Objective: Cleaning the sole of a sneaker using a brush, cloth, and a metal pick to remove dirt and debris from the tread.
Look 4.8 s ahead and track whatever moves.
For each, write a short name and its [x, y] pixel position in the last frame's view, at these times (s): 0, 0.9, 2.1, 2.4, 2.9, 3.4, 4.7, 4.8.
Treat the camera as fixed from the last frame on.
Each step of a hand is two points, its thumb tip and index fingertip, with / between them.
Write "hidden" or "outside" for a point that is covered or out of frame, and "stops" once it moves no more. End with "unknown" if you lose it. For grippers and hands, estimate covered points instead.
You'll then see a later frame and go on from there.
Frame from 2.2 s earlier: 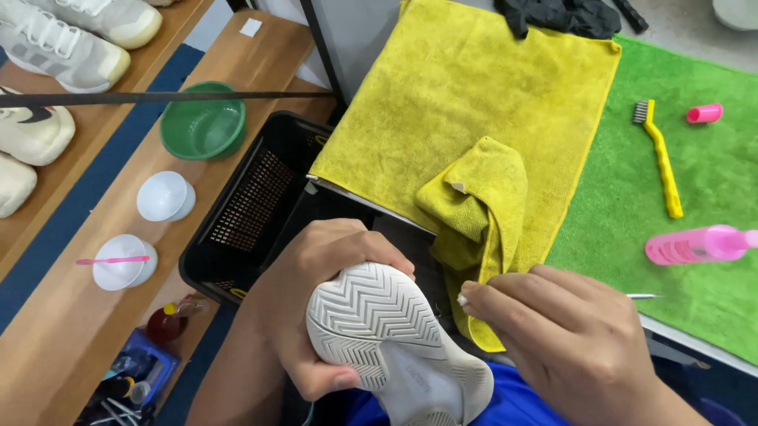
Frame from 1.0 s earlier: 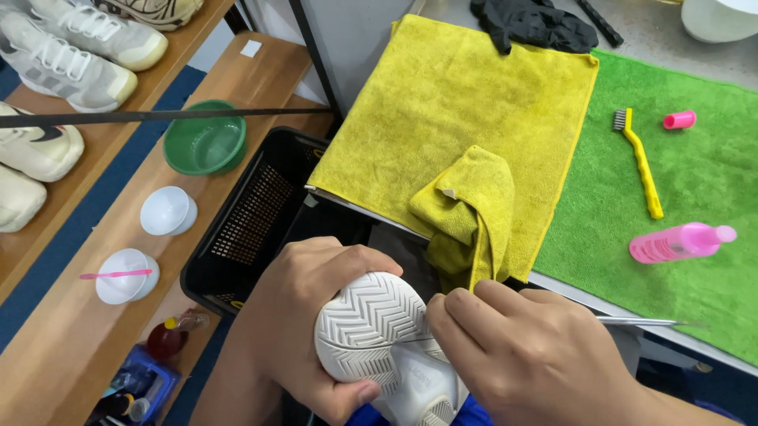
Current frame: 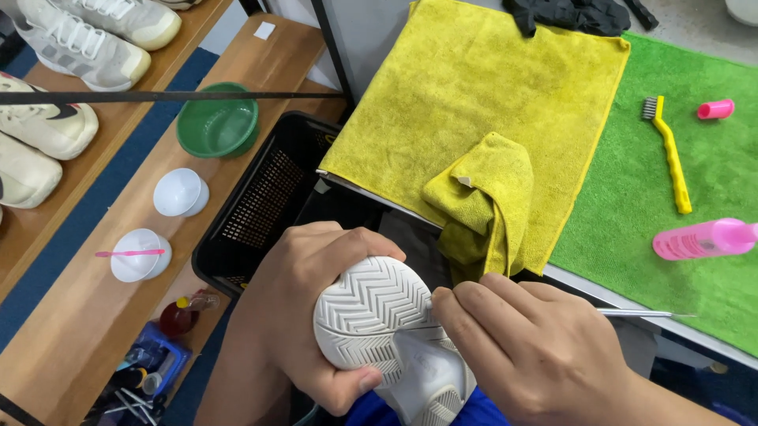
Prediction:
white sneaker: [391, 335] [405, 338] [363, 337] [419, 305] [435, 293] [439, 301] [437, 295] [440, 294]
metal pick with cotton tip: [604, 312] [615, 322] [520, 291] [487, 302] [597, 304] [603, 291] [591, 279] [591, 278]
left hand: [381, 380]/[401, 270] [409, 370]/[416, 264] [337, 370]/[375, 253] [386, 325]/[409, 244] [413, 323]/[431, 241] [424, 329]/[436, 245] [420, 317]/[430, 234] [425, 317]/[432, 234]
right hand: [451, 319]/[441, 295] [446, 342]/[455, 292] [520, 298]/[517, 294] [491, 303]/[472, 289] [471, 293]/[472, 263] [496, 287]/[478, 278] [486, 278]/[474, 276] [489, 272]/[475, 276]

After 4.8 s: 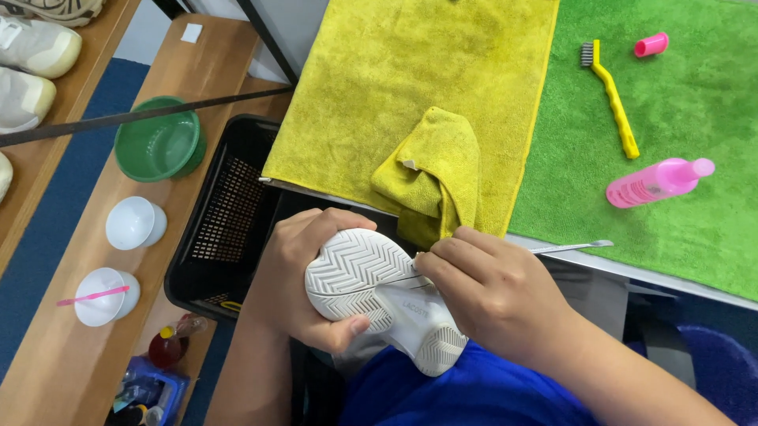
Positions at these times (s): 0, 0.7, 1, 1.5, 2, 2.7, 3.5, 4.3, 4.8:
white sneaker: [385, 296] [385, 293] [376, 291] [377, 291] [383, 287] [380, 284] [371, 290] [380, 294] [363, 291]
metal pick with cotton tip: [535, 251] [551, 221] [526, 239] [531, 240] [530, 229] [526, 277] [512, 249] [538, 243] [425, 246]
left hand: [371, 324]/[371, 233] [363, 320]/[369, 230] [361, 324]/[368, 233] [378, 326]/[374, 233] [388, 308]/[381, 230] [394, 307]/[378, 234] [361, 319]/[365, 229] [399, 317]/[371, 244] [340, 317]/[350, 230]
right hand: [434, 262]/[423, 268] [446, 252]/[438, 243] [418, 256]/[413, 248] [419, 253]/[408, 254] [409, 274]/[411, 251] [396, 292]/[396, 266] [412, 267]/[407, 253] [420, 278]/[429, 289] [426, 245]/[409, 240]

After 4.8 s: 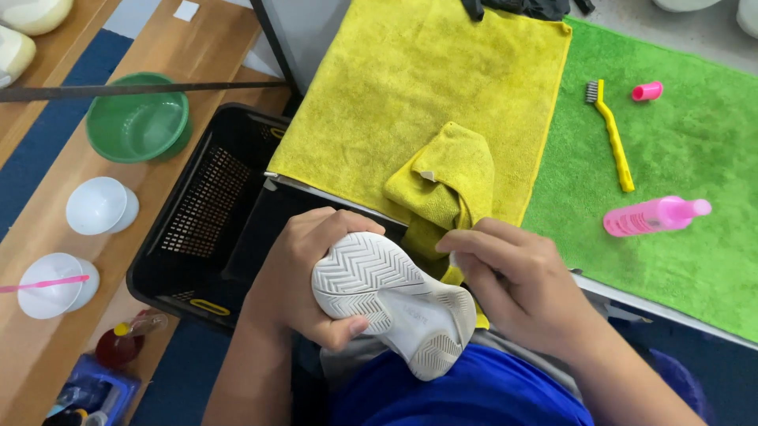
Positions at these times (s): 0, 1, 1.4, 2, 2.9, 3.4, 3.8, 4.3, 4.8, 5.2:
white sneaker: [393, 301] [400, 306] [401, 309] [402, 309] [406, 304] [404, 298] [395, 301] [398, 305] [411, 308] [405, 303]
metal pick with cotton tip: [457, 259] [550, 269] [552, 251] [571, 270] [591, 267] [540, 264] [543, 264] [548, 269] [479, 230] [504, 226]
left hand: [370, 325]/[380, 237] [384, 341]/[387, 247] [390, 348]/[390, 249] [401, 345]/[395, 251] [368, 324]/[379, 240] [377, 320]/[382, 239] [390, 329]/[387, 247] [387, 330]/[388, 246] [375, 329]/[383, 245] [368, 327]/[380, 243]
right hand: [459, 258]/[440, 252] [438, 278]/[426, 276] [431, 287]/[426, 275] [451, 288]/[446, 282] [471, 273]/[455, 248] [436, 265]/[424, 267] [425, 277]/[431, 276] [428, 302]/[435, 296] [478, 179]/[467, 182] [510, 175]/[500, 179]

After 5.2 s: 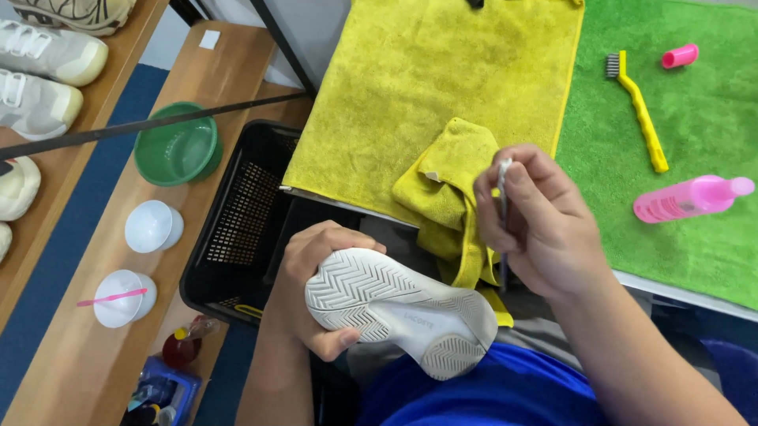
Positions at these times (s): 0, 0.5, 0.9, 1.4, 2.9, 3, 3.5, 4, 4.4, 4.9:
white sneaker: [400, 310] [396, 296] [389, 294] [376, 313] [392, 315] [396, 318] [402, 308] [392, 309] [385, 305] [385, 309]
metal pick with cotton tip: [503, 225] [472, 247] [476, 271] [534, 261] [548, 253] [551, 244] [577, 244] [550, 273] [529, 272] [532, 271]
left hand: [361, 336]/[376, 251] [340, 302]/[354, 234] [340, 305]/[356, 236] [354, 346]/[367, 256] [402, 346]/[385, 258] [410, 363]/[399, 270] [375, 336]/[387, 250] [385, 340]/[389, 253] [396, 328]/[387, 250] [400, 333]/[388, 252]
right hand: [505, 172]/[496, 177] [474, 247]/[466, 252] [435, 274]/[429, 254] [417, 287]/[406, 271] [407, 290]/[434, 292] [412, 267]/[436, 272] [451, 263]/[442, 255] [427, 287]/[418, 277] [395, 308]/[406, 292] [396, 311]/[419, 305]

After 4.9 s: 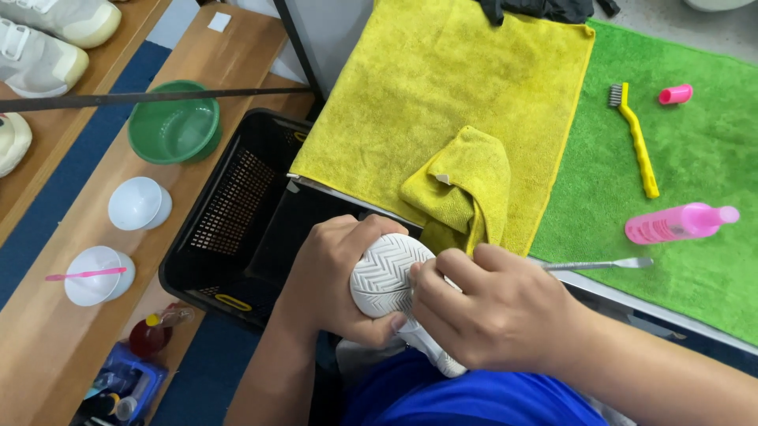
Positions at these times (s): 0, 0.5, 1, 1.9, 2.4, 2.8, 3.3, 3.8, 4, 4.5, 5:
white sneaker: [398, 296] [417, 298] [408, 292] [413, 291] [410, 293] [405, 291] [414, 294] [410, 292] stops
metal pick with cotton tip: [550, 266] [598, 237] [560, 260] [562, 249] [560, 269] [543, 262] [553, 228] [551, 236] [549, 244] [554, 275] [551, 252]
left hand: [413, 319]/[404, 241] [405, 322]/[402, 239] [400, 314]/[399, 234] [407, 311]/[406, 236] [395, 312]/[397, 234] [404, 309]/[402, 233] [403, 317]/[402, 234] [409, 313]/[404, 236] [410, 313]/[403, 240] [417, 319]/[405, 245] [411, 314]/[400, 242]
right hand: [414, 296]/[433, 293] [447, 252]/[449, 250] [438, 267]/[435, 270] [442, 267]/[457, 280] [437, 277]/[441, 277] [425, 273]/[430, 280] [433, 245]/[439, 247] [421, 269]/[432, 262] [425, 281]/[434, 271] [429, 275]/[423, 281] [437, 260]/[444, 273]

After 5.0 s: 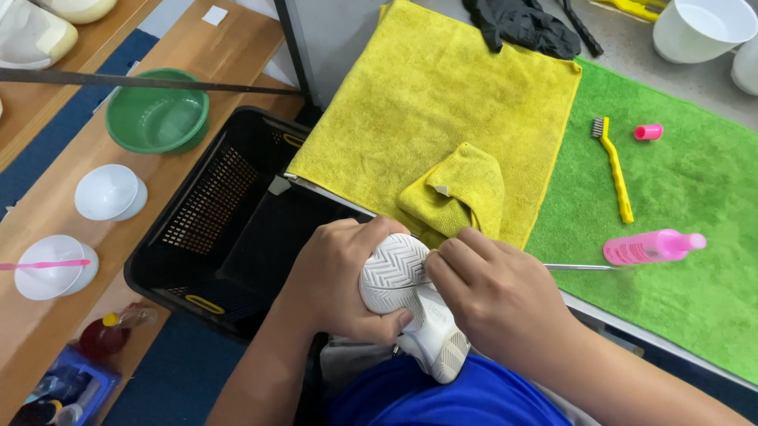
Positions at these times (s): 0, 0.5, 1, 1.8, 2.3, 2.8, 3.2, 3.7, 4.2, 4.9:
metal pick with cotton tip: [550, 266] [583, 272] [541, 259] [536, 293] [560, 301] [546, 311] [547, 303] [568, 294] [557, 304] [555, 306]
left hand: [413, 320]/[404, 248] [402, 319]/[406, 242] [408, 316]/[407, 245] [412, 314]/[405, 249] [410, 326]/[406, 248] [413, 323]/[408, 250] [410, 322]/[406, 247] [413, 337]/[413, 253] stops
right hand: [440, 268]/[445, 282] [459, 276]/[453, 267] [423, 274]/[421, 271] [418, 299]/[410, 290] [439, 294]/[439, 293] [423, 302]/[417, 302] [431, 292]/[424, 298] [444, 285]/[443, 283] [429, 292]/[426, 289] [430, 292]/[427, 288]

